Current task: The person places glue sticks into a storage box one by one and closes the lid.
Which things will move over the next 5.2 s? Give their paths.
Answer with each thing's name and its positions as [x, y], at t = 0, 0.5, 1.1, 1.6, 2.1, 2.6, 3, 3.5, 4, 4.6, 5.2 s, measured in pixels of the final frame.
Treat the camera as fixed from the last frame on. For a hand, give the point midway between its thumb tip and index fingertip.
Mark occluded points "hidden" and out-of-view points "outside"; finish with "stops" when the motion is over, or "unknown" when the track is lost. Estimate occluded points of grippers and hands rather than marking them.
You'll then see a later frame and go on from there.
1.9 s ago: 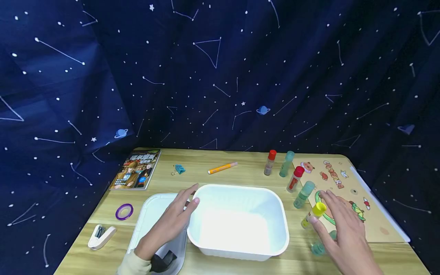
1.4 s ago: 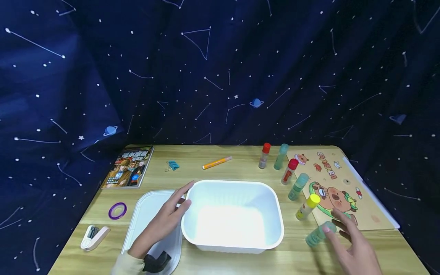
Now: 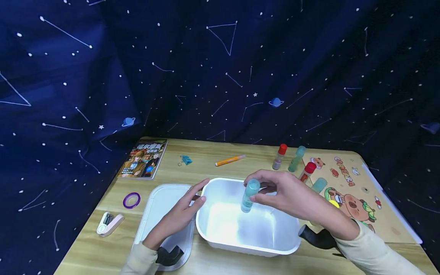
teal glue stick: [250, 196] [220, 200] stops
yellow-capped glue stick: [333, 204] [333, 204] [333, 204] [333, 204] [333, 204] [333, 204] [322, 211] [327, 191] [256, 187] [215, 212] [216, 222]
right hand: [251, 193] [221, 200] [220, 202] [229, 191] [308, 176] [339, 200] [333, 206] [340, 187] [260, 185] [217, 214] [217, 224]

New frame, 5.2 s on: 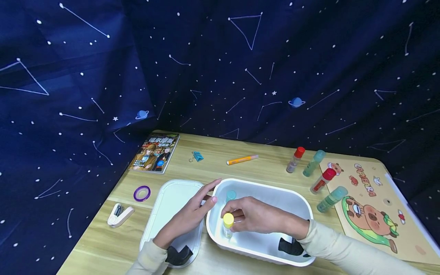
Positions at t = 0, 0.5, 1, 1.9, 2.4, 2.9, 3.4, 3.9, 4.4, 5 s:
teal glue stick: [332, 199] [332, 199] [332, 199] [336, 199] [348, 187] [299, 189] [254, 198] [246, 208] [247, 207] [248, 204]
right hand: [229, 228] [239, 222] [331, 196] [338, 194] [349, 181] [294, 182] [253, 198] [246, 207] [247, 206] [271, 193]

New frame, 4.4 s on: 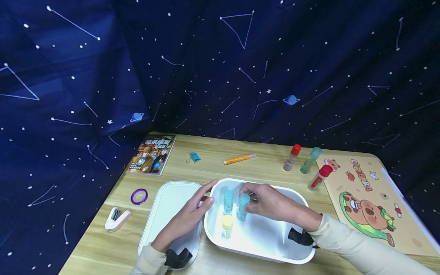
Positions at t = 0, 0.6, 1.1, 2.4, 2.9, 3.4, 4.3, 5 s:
crimson-capped glue stick with red label: [320, 177] [320, 177] [320, 177] [331, 165] [280, 193] [248, 217] [244, 225] [246, 227]
right hand: [244, 206] [268, 192] [353, 169] [336, 160] [281, 190] [248, 221] [246, 230] [248, 230]

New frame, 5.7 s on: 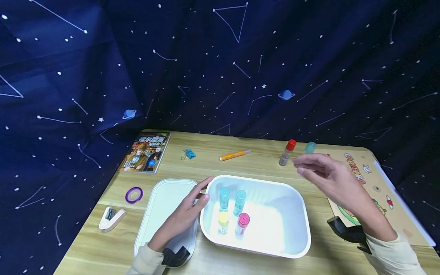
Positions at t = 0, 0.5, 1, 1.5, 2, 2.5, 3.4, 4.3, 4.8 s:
teal glue stick: [309, 149] [309, 149] [307, 155] [318, 150] [291, 190] [266, 204] stops
right hand: [298, 166] [317, 152] [311, 149] [321, 142] [289, 182] [264, 203] [263, 209] [306, 166] [295, 148]

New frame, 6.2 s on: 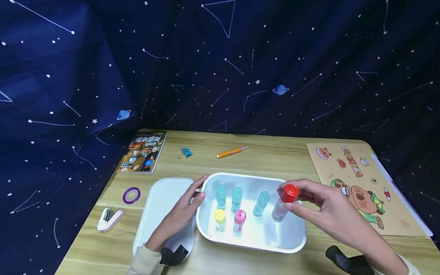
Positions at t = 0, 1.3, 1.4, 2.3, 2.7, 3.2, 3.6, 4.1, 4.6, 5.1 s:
red-capped clear glue stick: [285, 202] [261, 222] stops
white storage box lid: [166, 218] [166, 218] [166, 218] [166, 218] [166, 218] [166, 218] [169, 222] [162, 229] [176, 184] [241, 185]
left hand: [209, 184] [209, 184] [209, 184] [208, 184] [183, 193] [145, 213] [144, 215] [142, 208] [160, 188] [225, 211]
right hand: [286, 198] [261, 227] [261, 227] [304, 200] [299, 203] [300, 203] [300, 202] [300, 202] [299, 201] [303, 202]

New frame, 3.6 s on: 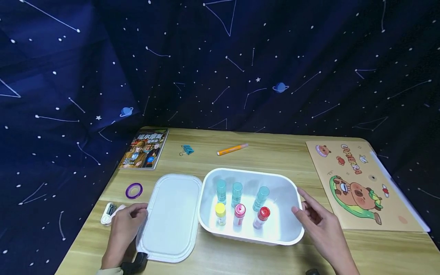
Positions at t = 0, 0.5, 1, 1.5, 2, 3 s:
white storage box lid: [170, 216] [165, 223] [178, 178] [241, 179] [251, 202] [251, 205]
left hand: [146, 210] [144, 203] [163, 182] [226, 204] [244, 215] [210, 179]

